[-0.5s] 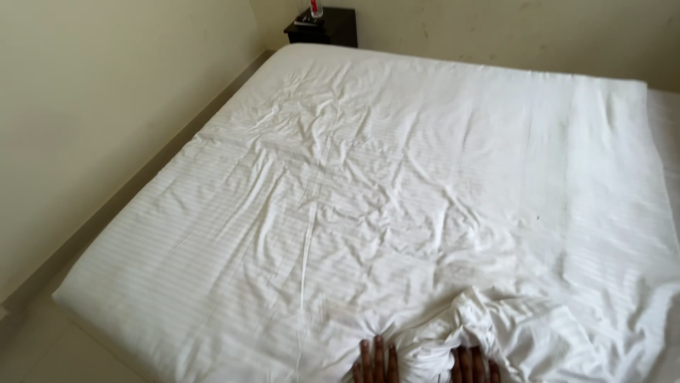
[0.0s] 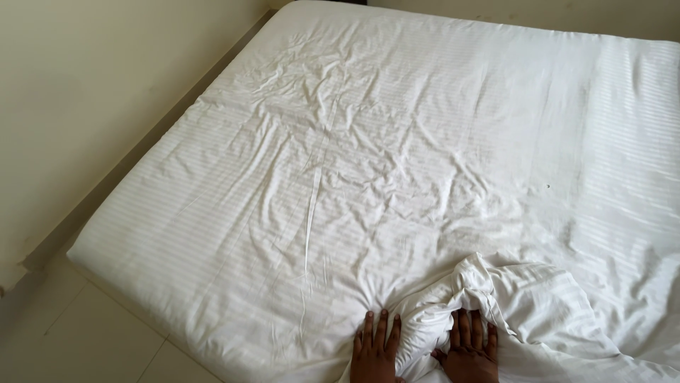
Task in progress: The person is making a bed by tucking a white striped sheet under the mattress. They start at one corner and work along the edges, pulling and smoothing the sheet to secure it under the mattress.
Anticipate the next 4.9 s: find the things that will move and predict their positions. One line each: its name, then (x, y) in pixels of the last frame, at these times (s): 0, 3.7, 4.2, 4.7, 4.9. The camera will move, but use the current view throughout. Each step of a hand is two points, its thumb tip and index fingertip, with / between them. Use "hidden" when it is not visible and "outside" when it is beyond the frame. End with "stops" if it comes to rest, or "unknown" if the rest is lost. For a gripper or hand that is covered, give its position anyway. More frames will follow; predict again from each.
white striped sheet: (372, 181) (340, 198) (341, 202) (321, 206) (324, 218)
right hand: (428, 372)/(460, 336) (413, 323)/(447, 324) (410, 329)/(438, 330) (403, 318)/(420, 313) (399, 328)/(421, 319)

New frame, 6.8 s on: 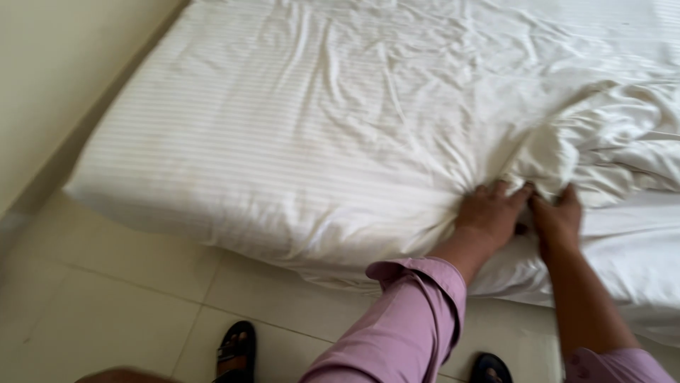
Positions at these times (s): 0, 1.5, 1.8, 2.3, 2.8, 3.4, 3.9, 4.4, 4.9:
white striped sheet: (372, 106) (385, 98) (397, 98) (400, 99) (423, 104) (460, 93) (465, 89) (475, 77) (493, 73)
plain white bottom sheet: (627, 250) (627, 250) (627, 250) (627, 250) outside (670, 276) outside (656, 259) (641, 267)
left hand: (522, 220)/(527, 189) (507, 195)/(516, 165) (511, 243)/(508, 237) (484, 241)/(487, 226) (528, 260)/(554, 259) (534, 282)/(541, 252) (531, 273)/(533, 253) stops
right hand: (530, 188)/(543, 180) (505, 228)/(516, 239) (507, 210)/(511, 219) (515, 229)/(528, 230) (560, 280)/(585, 270) (617, 310)/(608, 306) (673, 284)/outside outside outside

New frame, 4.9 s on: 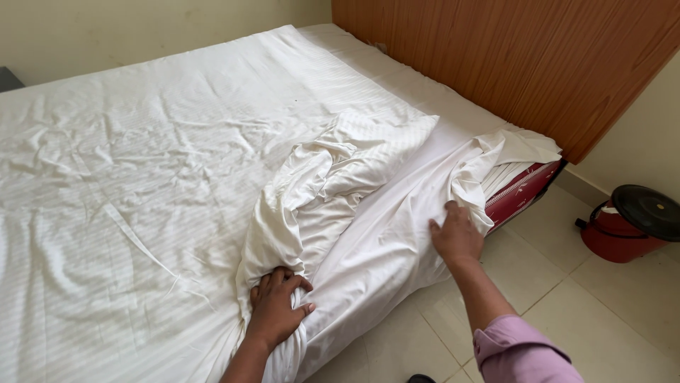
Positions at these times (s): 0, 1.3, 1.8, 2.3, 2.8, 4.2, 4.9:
white striped sheet: (170, 191) (165, 189) (162, 188) (134, 205) (125, 212) (65, 261) (21, 288)
plain white bottom sheet: (404, 229) (430, 217) (430, 214) (412, 221) (406, 224) (301, 367) (301, 367)
left hand: (313, 309)/(308, 290) (316, 306)/(310, 288) (314, 306)/(308, 288) (311, 305)/(307, 287) (300, 298)/(308, 285) (235, 344)/(223, 331) (225, 351)/(221, 337)
right hand: (430, 221)/(442, 215) (508, 228)/(532, 219) (493, 220)/(515, 213) (323, 302)/(342, 297) (338, 288)/(340, 286) (258, 293)/(266, 301) (261, 298)/(265, 296)

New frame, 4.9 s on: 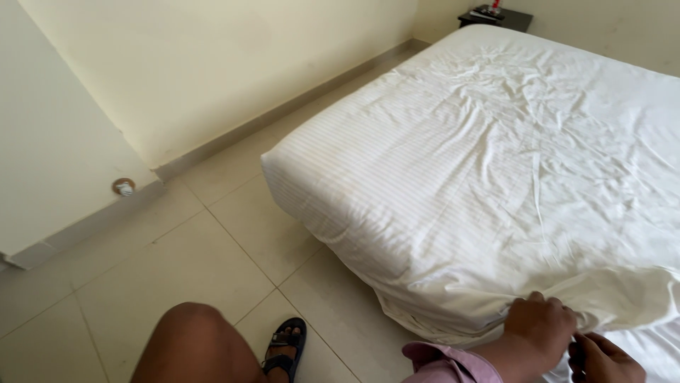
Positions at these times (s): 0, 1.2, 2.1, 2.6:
white striped sheet: (489, 170) (554, 194) (565, 190) (553, 191)
left hand: (561, 337)/(563, 326) (575, 324)/(587, 324) (513, 328)/(522, 316) (536, 336)/(549, 281)
right hand: (580, 335)/(579, 337) (537, 360)/(540, 371) (524, 316)/(531, 342) (555, 327)/(561, 348)

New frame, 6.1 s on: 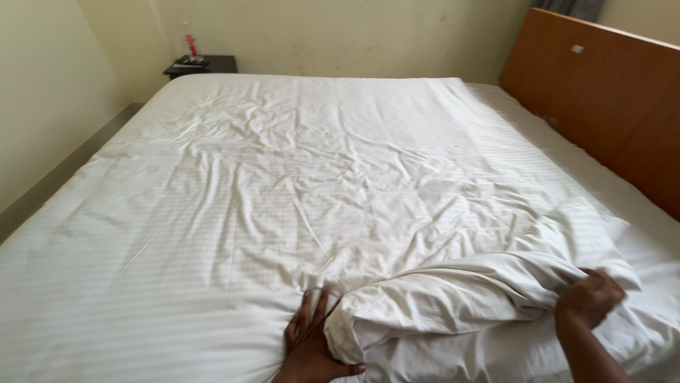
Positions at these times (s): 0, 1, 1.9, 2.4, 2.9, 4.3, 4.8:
white striped sheet: (308, 202) (297, 204) (281, 198) (248, 212) (258, 216) (321, 204) (308, 199)
right hand: (598, 267)/(580, 271) (452, 113)/(476, 102) (362, 196)/(375, 190) (367, 263)/(363, 237) (364, 356)/(373, 351) (342, 326)/(344, 350) (335, 363)/(339, 377)

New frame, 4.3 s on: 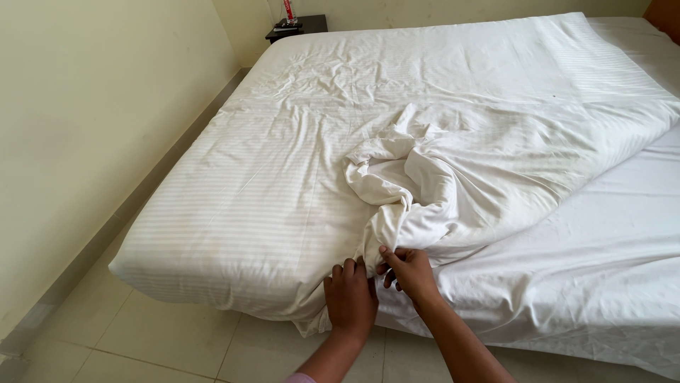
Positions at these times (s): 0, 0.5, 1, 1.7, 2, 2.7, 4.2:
white striped sheet: (372, 149) (364, 146) (355, 144) (367, 146) (374, 145) (362, 144) (361, 152)
left hand: (371, 282)/(358, 259) (359, 248)/(355, 253) (368, 248)/(357, 255) (346, 263)/(337, 253) (320, 278)/(315, 277) (323, 293)/(312, 271) (322, 281)/(316, 261)
right hand: (381, 248)/(382, 267) (376, 278)/(379, 291) (339, 291)/(365, 316) (339, 285)/(348, 307) (329, 270)/(341, 297) (331, 259)/(342, 279) (359, 274)/(372, 232)

